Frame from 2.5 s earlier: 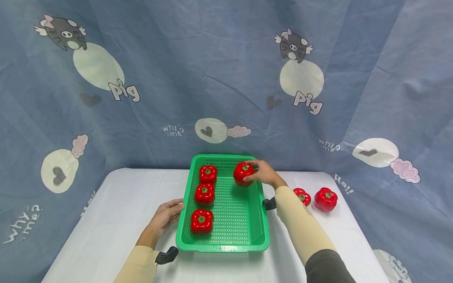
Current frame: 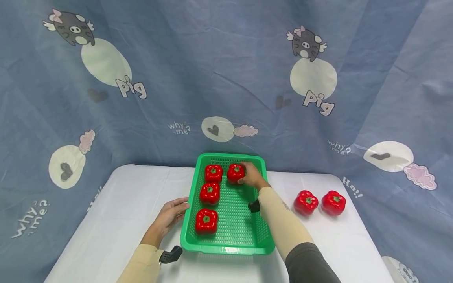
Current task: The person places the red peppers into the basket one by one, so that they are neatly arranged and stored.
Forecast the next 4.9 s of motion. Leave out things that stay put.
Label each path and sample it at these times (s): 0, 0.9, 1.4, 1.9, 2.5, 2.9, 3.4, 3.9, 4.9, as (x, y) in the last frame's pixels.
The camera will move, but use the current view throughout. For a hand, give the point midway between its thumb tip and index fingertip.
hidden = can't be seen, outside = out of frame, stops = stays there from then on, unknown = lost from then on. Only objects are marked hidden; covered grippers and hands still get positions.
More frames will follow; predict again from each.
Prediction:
red bell pepper: (306, 203) (306, 203) (306, 203) (306, 203) (306, 203) (306, 203) (306, 203) (303, 204) (297, 206)
right hand: (233, 171) (239, 168) (248, 174) (262, 178) (281, 182) (291, 187) (292, 193) (293, 196) (287, 199)

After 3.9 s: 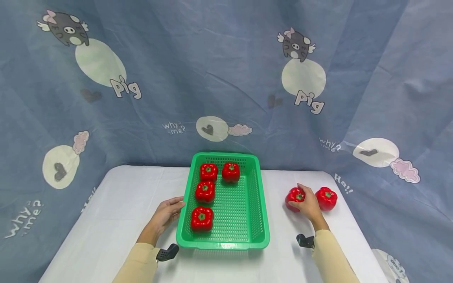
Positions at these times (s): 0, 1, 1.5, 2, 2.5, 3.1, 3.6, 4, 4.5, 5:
red bell pepper: (295, 200) (290, 202) (290, 202) (285, 201) (282, 195) (279, 186) (277, 181) (274, 178) (268, 176) (261, 176)
right hand: (286, 193) (280, 196) (281, 198) (277, 197) (276, 191) (274, 184) (273, 179) (270, 175) (263, 174) (255, 173)

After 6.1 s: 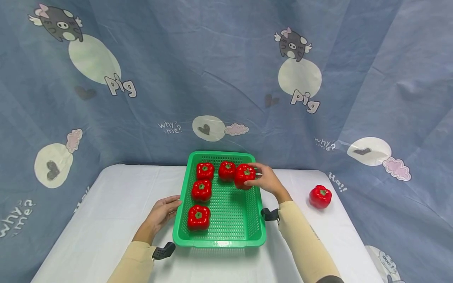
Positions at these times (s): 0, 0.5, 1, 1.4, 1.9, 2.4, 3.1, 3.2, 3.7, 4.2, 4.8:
red bell pepper: (245, 177) (242, 178) (238, 181) (234, 183) (230, 185) stops
right hand: (239, 173) (236, 174) (232, 177) (229, 179) (225, 182) (225, 185) (227, 180) (230, 178) (250, 179) (280, 178) (300, 180)

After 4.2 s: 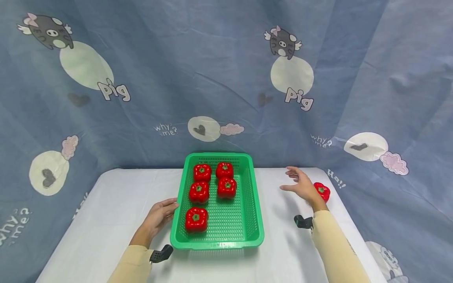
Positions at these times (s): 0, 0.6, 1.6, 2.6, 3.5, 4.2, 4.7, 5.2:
red bell pepper: (319, 193) (319, 193) (317, 193) (311, 197) (295, 193) (287, 190) (282, 189) (274, 189)
right hand: (276, 177) (297, 178) (310, 191) (304, 193) (287, 188) (279, 185) (274, 186) (265, 186)

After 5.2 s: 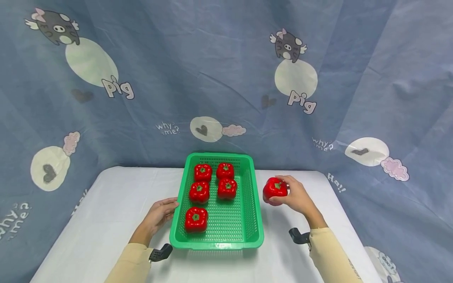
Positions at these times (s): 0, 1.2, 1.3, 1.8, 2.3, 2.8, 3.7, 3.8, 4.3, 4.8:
red bell pepper: (275, 191) (260, 192) (259, 191) (249, 194) (239, 199) (235, 203) (233, 210) (233, 210) stops
right hand: (266, 188) (250, 190) (249, 191) (239, 192) (230, 197) (227, 202) (225, 208) (225, 209) (224, 211) (225, 205)

